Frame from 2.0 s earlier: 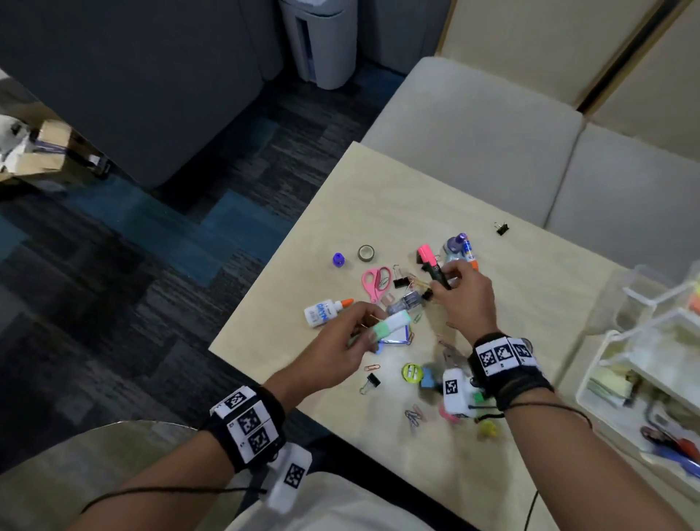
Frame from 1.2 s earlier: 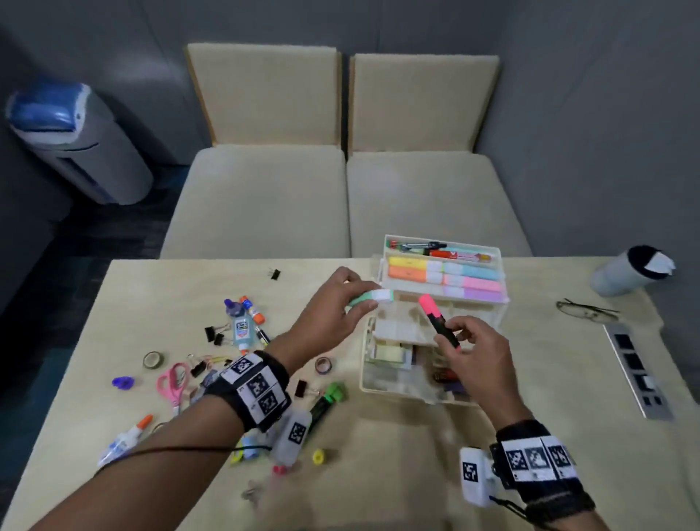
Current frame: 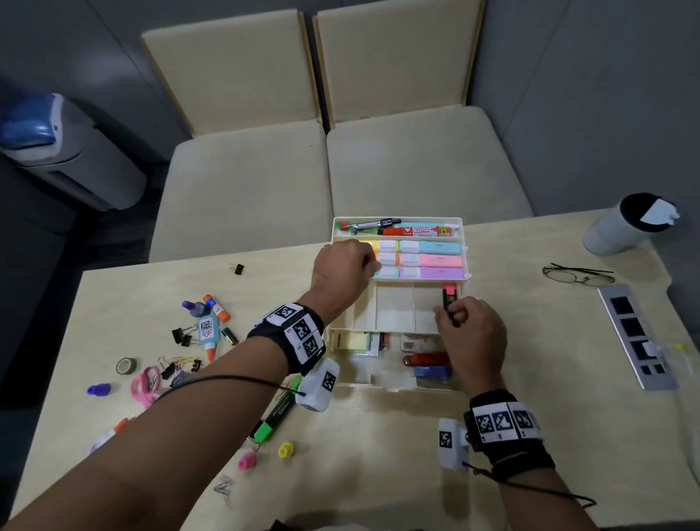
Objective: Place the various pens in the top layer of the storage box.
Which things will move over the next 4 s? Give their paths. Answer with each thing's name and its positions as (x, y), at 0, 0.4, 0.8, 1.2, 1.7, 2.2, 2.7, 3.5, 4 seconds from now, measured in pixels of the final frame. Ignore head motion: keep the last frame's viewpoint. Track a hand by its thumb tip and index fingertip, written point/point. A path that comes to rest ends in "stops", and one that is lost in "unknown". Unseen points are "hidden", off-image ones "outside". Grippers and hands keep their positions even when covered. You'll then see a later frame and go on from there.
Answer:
pastel green highlighter: (382, 273) (368, 270) stops
black highlighter with green cap: (277, 413) (277, 413) (271, 425) (265, 412) (248, 390) (247, 406) (232, 402) (242, 394) (352, 361)
black highlighter with blue cap: (139, 453) (139, 453) (139, 453) (139, 453) (139, 453) (139, 453) (139, 453) (122, 456) (207, 368)
left hand: (378, 260)/(369, 266) (271, 304)/(274, 300) (140, 388)/(150, 385) (146, 398)/(149, 390) (155, 365)/(167, 358) (130, 386)/(142, 384) (99, 449)/(101, 436) (103, 470)/(106, 457) (190, 360)/(187, 339)
right hand: (440, 311)/(451, 317) (317, 402)/(306, 392) (283, 422)/(264, 418) (281, 428)/(256, 414) (232, 403)/(229, 390) (238, 417)/(229, 408) (215, 420)/(218, 406) (229, 409)/(224, 395) (349, 374)/(346, 361)

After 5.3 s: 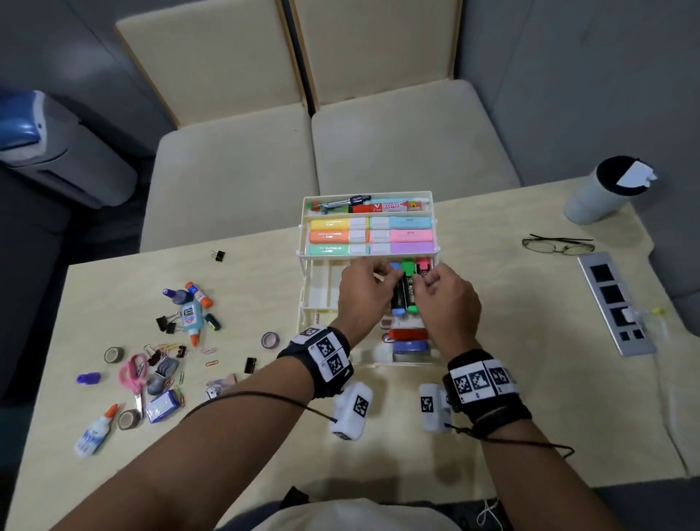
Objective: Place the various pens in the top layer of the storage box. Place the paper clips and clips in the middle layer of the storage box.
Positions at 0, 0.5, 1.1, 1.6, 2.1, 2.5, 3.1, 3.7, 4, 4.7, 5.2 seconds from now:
blue glue bottle with orange tip: (191, 319) (191, 319) (191, 319) (191, 319) (191, 319) (195, 324) (195, 334) (203, 343) stops
small purple ink bottle: (177, 296) (177, 296) (177, 296) (177, 296) (177, 296) (178, 299) (176, 336) stops
pink scissors: (135, 378) (135, 378) (135, 378) (135, 378) (135, 378) (135, 378) (135, 378) (131, 378) (136, 375) (175, 341) (240, 317)
left hand: (402, 269)/(396, 277) (390, 296)/(395, 286) (265, 349)/(273, 343) (134, 417)/(137, 413) (84, 455)/(86, 449) (71, 463)/(71, 457) (88, 451)/(93, 443) (94, 454)/(87, 435) (93, 454)/(86, 437) (107, 433)/(101, 419) (154, 416)/(154, 406)
right hand: (419, 277)/(429, 289) (415, 302)/(417, 296) (327, 330)/(325, 329) (234, 385)/(226, 387) (182, 331)/(190, 318) (171, 307)/(169, 303) (177, 344)/(170, 329) (113, 395)/(125, 369) (125, 390)/(134, 372) (168, 365)/(168, 362) (238, 334)/(241, 330)

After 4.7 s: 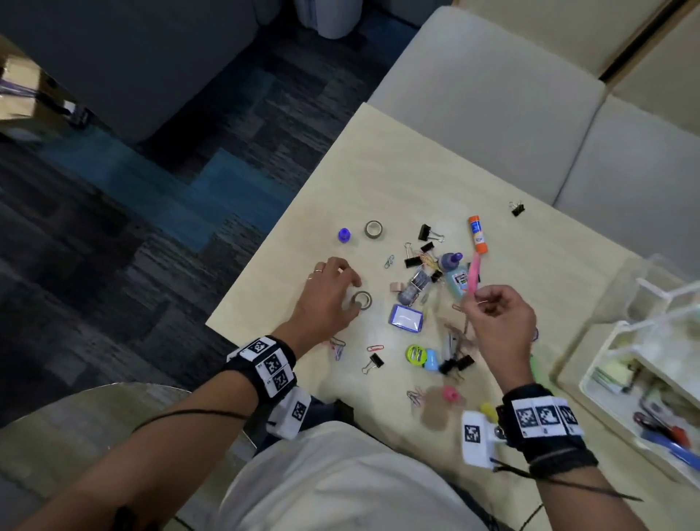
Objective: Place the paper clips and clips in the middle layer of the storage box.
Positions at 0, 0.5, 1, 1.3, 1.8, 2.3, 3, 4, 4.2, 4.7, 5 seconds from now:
pink scissors: (474, 276) (507, 286) stops
gray date stamp with black knob: (413, 288) (413, 288) (413, 288) (410, 291) (436, 282) (507, 344) (674, 413) outside outside outside outside
blue and white stamp pad: (407, 317) (407, 317) (407, 317) (407, 317) (407, 317) (413, 318) (539, 350) outside outside hidden hidden
left hand: (356, 305)/(354, 287) (405, 323)/(408, 314) (395, 324)/(400, 321) (386, 326)/(391, 322) (371, 330)/(376, 325) (394, 333)/(402, 324) (538, 343)/(540, 342) outside outside outside (687, 381)/outside
right hand: (463, 297)/(473, 297) (503, 302)/(508, 302) (467, 296)/(469, 294) (432, 305)/(410, 274) (433, 290)/(432, 276) (492, 344)/(500, 346) (672, 411)/(680, 404) outside outside outside outside

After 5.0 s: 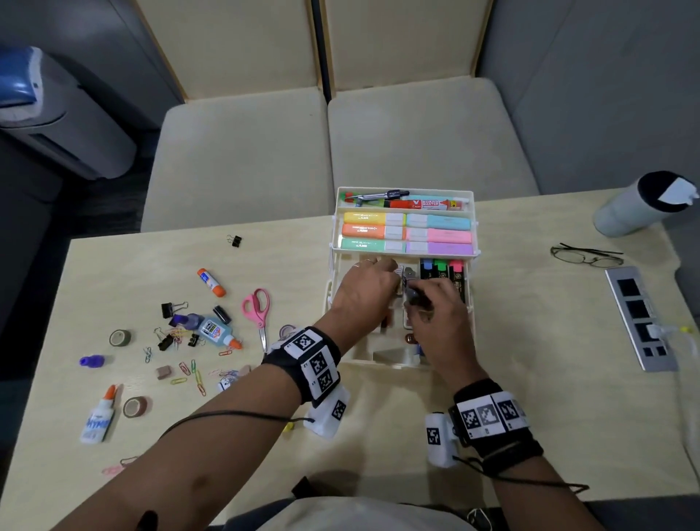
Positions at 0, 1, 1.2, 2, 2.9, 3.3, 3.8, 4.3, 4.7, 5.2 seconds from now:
round lime-green sharpener: (203, 421) (203, 421) (203, 421) (204, 422) (178, 417) (161, 401) (173, 387) (185, 372) (257, 371) (362, 315)
small beige block: (164, 371) (164, 371) (164, 371) (164, 371) (164, 371) (164, 371) (165, 370) (198, 362) (272, 364) (378, 310)
small pinkish wooden block: hidden hidden hidden hidden hidden (236, 373) (237, 366) (361, 307) (408, 291) (409, 292)
left hand: (379, 299)/(389, 293) (384, 290)/(384, 282) (350, 321)/(355, 309) (140, 441)/(144, 431) (162, 434)/(168, 408) (159, 408)/(150, 401) (158, 371)/(159, 362) (194, 368)/(189, 365) (269, 369)/(267, 361) (376, 313)/(373, 310)
right hand: (409, 307)/(410, 282) (411, 287)/(414, 285) (403, 300)/(402, 297) (206, 438)/(198, 420) (173, 413)/(177, 409) (246, 376)/(235, 369) (233, 368)/(238, 364) (357, 309)/(365, 304) (408, 292)/(412, 284) (416, 293)/(410, 289)

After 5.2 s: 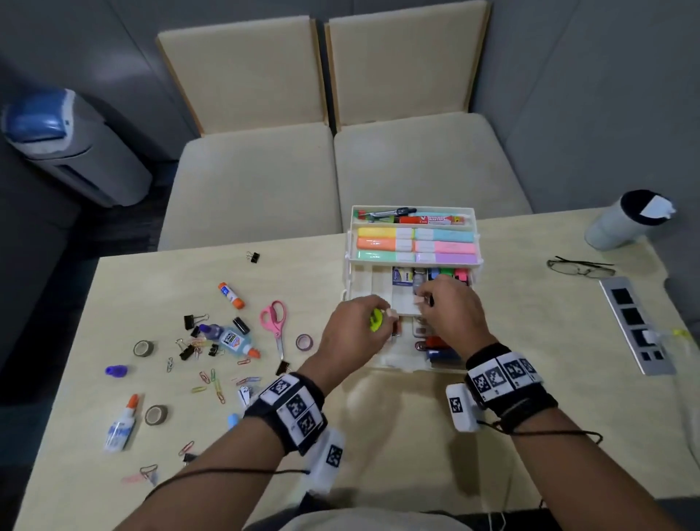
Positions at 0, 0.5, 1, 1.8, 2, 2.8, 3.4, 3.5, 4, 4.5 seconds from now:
round lime-green sharpener: (376, 320) (403, 302) (409, 308) (401, 302) (402, 302) (404, 301) (402, 294) stops
small beige block: (392, 313) (418, 300) (418, 307) stops
left hand: (391, 315)/(387, 314) (417, 303)/(412, 298) (416, 310)/(417, 302) (406, 307)/(407, 302) (406, 306)/(408, 303) (412, 306)/(413, 302) (405, 305)/(405, 286) (405, 305)/(406, 284) (400, 301)/(406, 284) (363, 320)/(366, 308)
right hand: (425, 299)/(420, 296) (428, 315)/(427, 302) (426, 316)/(428, 307) (424, 299)/(422, 299) (423, 301)/(423, 300) (424, 299)/(421, 293) (418, 306)/(417, 300) (418, 306)/(418, 300) (420, 308)/(423, 300) (424, 319)/(422, 311)

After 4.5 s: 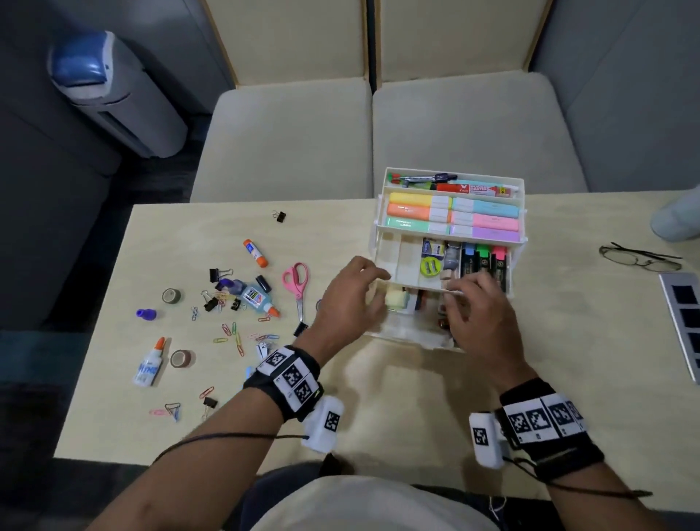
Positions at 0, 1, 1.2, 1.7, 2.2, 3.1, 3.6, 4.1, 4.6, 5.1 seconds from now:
small yellow stamp: hidden (277, 396) (276, 389) (277, 395) (277, 395) (277, 395) (286, 391) (296, 390) stops
left hand: (386, 291)/(391, 279) (200, 389)/(207, 383) (195, 392)/(199, 387) (198, 392)/(204, 386) (184, 388)/(190, 380) (193, 376)/(198, 369) (195, 384)/(201, 374) (233, 349)/(231, 320) (223, 341)/(228, 331) (227, 339)/(232, 325)
right hand: (452, 296)/(451, 287) (291, 402)/(289, 398) (297, 395)/(292, 384) (255, 370)/(265, 349) (257, 335)/(258, 329) (311, 323)/(307, 316) (258, 398)/(276, 382) (277, 361)/(273, 351) (271, 326)/(268, 317) (266, 311)/(267, 303)

